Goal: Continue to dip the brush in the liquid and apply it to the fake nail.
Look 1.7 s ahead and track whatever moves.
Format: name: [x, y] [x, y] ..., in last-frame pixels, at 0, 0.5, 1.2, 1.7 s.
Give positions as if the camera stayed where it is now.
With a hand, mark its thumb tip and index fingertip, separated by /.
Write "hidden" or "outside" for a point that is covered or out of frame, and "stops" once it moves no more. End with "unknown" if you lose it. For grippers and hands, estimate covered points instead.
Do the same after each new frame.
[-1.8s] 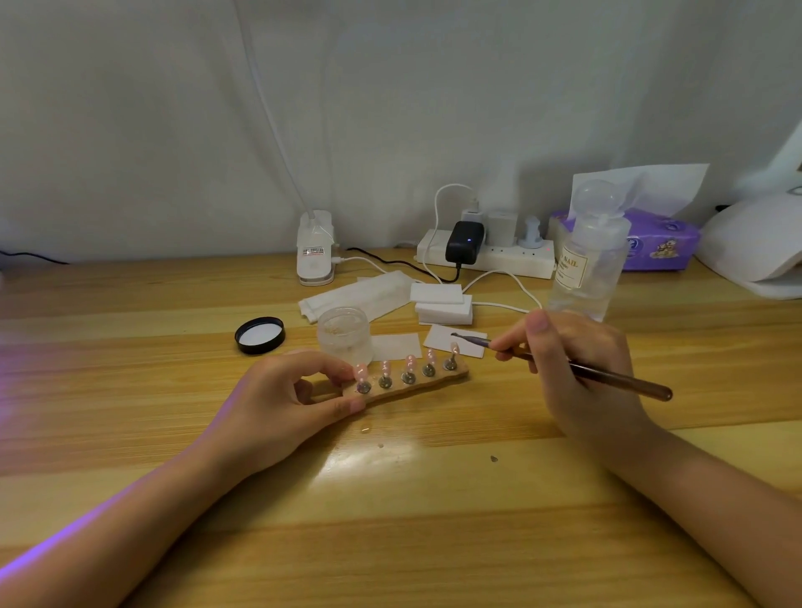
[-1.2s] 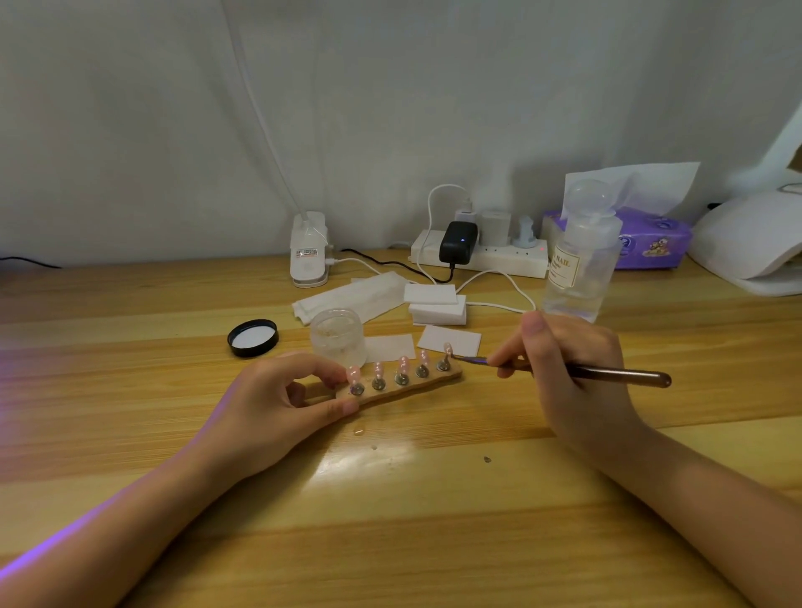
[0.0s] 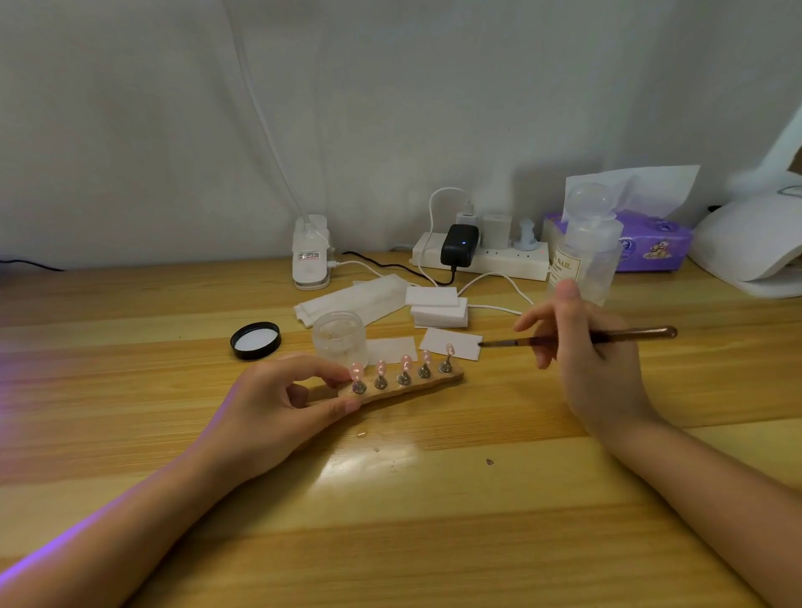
brown nail brush: [579, 337] [493, 381] [477, 404] [477, 404]
wooden holder with pink fake nails: [403, 384] [400, 379] [413, 369] [487, 324]
left hand: [358, 402]/[362, 381] [355, 403]/[362, 370] [354, 398]/[365, 366] [415, 389]/[410, 323]
right hand: [556, 287]/[510, 331] [482, 366]/[456, 343] [477, 342]/[456, 355] [561, 295]/[549, 315]

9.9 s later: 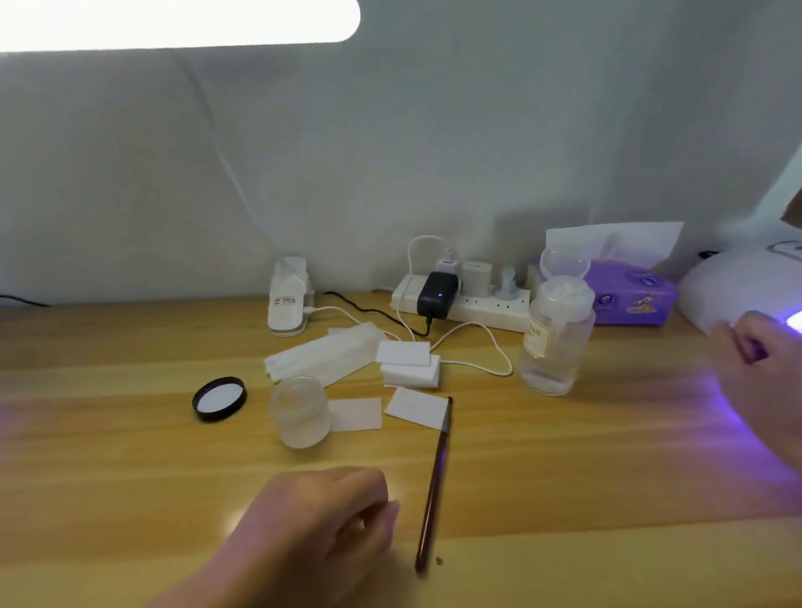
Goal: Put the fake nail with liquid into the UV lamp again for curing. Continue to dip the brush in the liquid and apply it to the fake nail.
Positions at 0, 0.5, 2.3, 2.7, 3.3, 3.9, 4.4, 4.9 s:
brown nail brush: [435, 483] [435, 483] [368, 388] [362, 377] [356, 364] [354, 362] [339, 363] [360, 374]
wooden holder with pink fake nails: hidden hidden outside outside hidden hidden outside [96, 420]
left hand: [394, 509]/[359, 521] [380, 497]/[351, 525] [277, 438]/[313, 440] unknown
right hand: [710, 324]/[742, 361] [457, 338]/[485, 386] [354, 323]/[331, 352] unknown

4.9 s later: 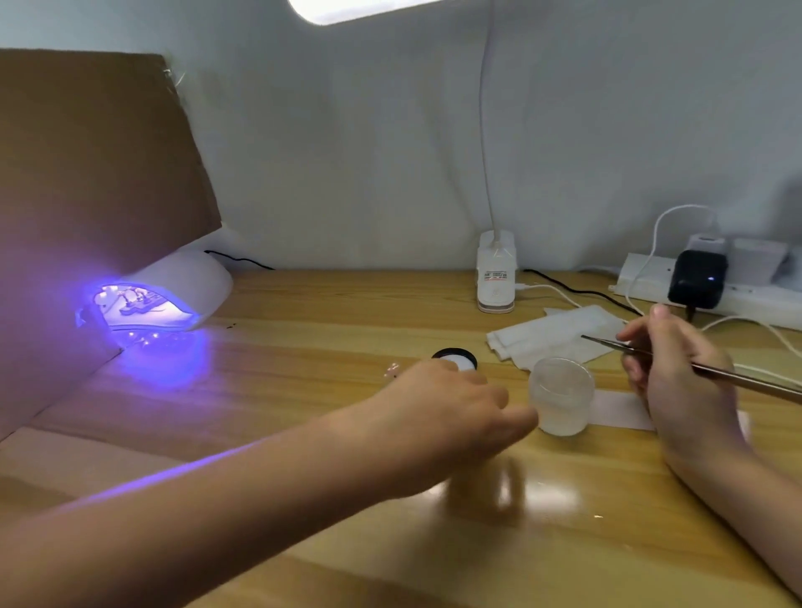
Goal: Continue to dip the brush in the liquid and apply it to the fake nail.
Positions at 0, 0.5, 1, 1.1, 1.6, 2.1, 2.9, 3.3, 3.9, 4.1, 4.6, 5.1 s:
brown nail brush: [695, 367] [762, 351] outside outside outside outside outside outside outside outside [754, 291] [608, 339]
wooden holder with pink fake nails: [396, 375] [546, 424] [698, 471] [734, 482] [681, 479] [666, 474] [655, 489] [654, 486] [695, 469] [707, 462] [697, 461] [697, 461]
pink fake nail on metal stand: hidden hidden hidden hidden [600, 436] [600, 436] [591, 455] [591, 462] [543, 371] [526, 366] [535, 376] [530, 372]
left hand: [466, 412]/[520, 414] [701, 494]/[750, 471] [766, 485]/outside [788, 507]/outside [634, 477]/[585, 446] [602, 478]/[598, 432] [593, 473]/[605, 476] [595, 474]/[606, 461] [538, 382]/[554, 370] [518, 379]/[535, 370] [530, 387]/[542, 376] [526, 383]/[540, 373]
right hand: [656, 303]/[617, 337] [685, 286]/[661, 321] [740, 215]/[726, 269] [769, 197]/[750, 253] outside [722, 515]/[722, 446] [727, 521]/[732, 467] [724, 518]/[730, 468] [765, 496]/[774, 454] [778, 503]/[779, 437] [638, 273]/[641, 298] [526, 355]/[570, 355]

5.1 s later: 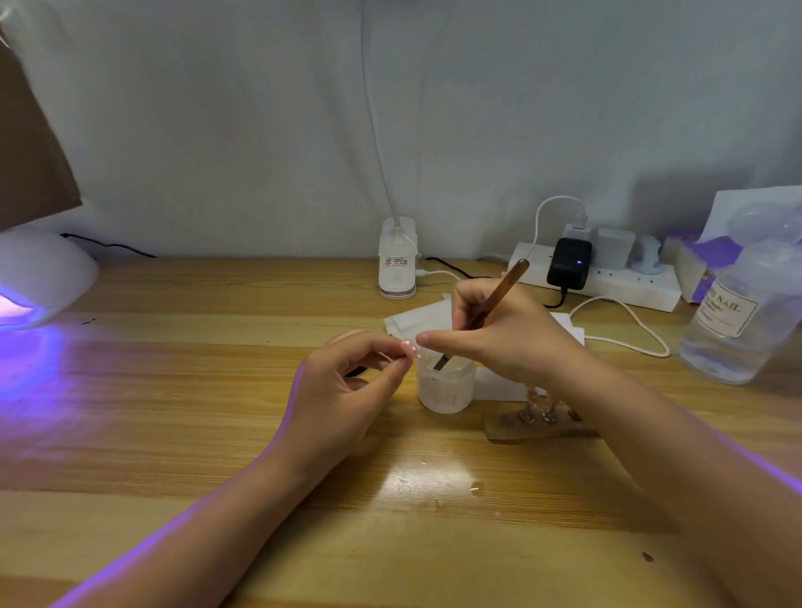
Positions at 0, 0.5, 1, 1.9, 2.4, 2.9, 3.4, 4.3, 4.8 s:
brown nail brush: [482, 313] [494, 304] [508, 291] [578, 266] [587, 378] [585, 424] [583, 425] [575, 413] [577, 416]
pink fake nail on metal stand: [410, 350] [413, 352] [417, 354] [423, 358] [427, 361] [434, 372] stops
left hand: [409, 362]/[418, 350] [409, 365]/[422, 352] [411, 369]/[428, 354] [416, 370]/[435, 357] [424, 375]/[436, 358] [427, 381]/[448, 369] [428, 385]/[447, 368] [429, 387]/[448, 381] [426, 385]/[444, 379]
right hand: [408, 334]/[449, 331] [418, 319]/[462, 327] [441, 273]/[482, 301] [531, 230]/[561, 267] [515, 335]/[484, 342] [552, 352]/[483, 379] [547, 354]/[482, 393] [540, 346]/[477, 376] [547, 349]/[482, 377]

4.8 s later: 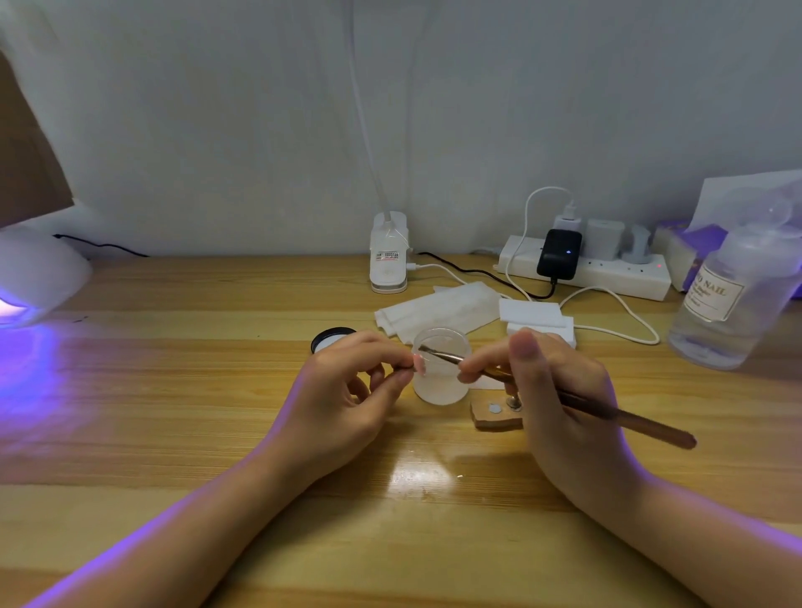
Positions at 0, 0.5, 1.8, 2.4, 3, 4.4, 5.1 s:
brown nail brush: [556, 395] [561, 399] [558, 422] [543, 412] [523, 420] [535, 414] [538, 413]
right hand: [525, 329]/[464, 360] [527, 328]/[465, 365] [526, 345]/[460, 388] [510, 342]/[457, 371] [461, 365]/[444, 378] [502, 350]/[448, 385] [508, 339]/[449, 366]

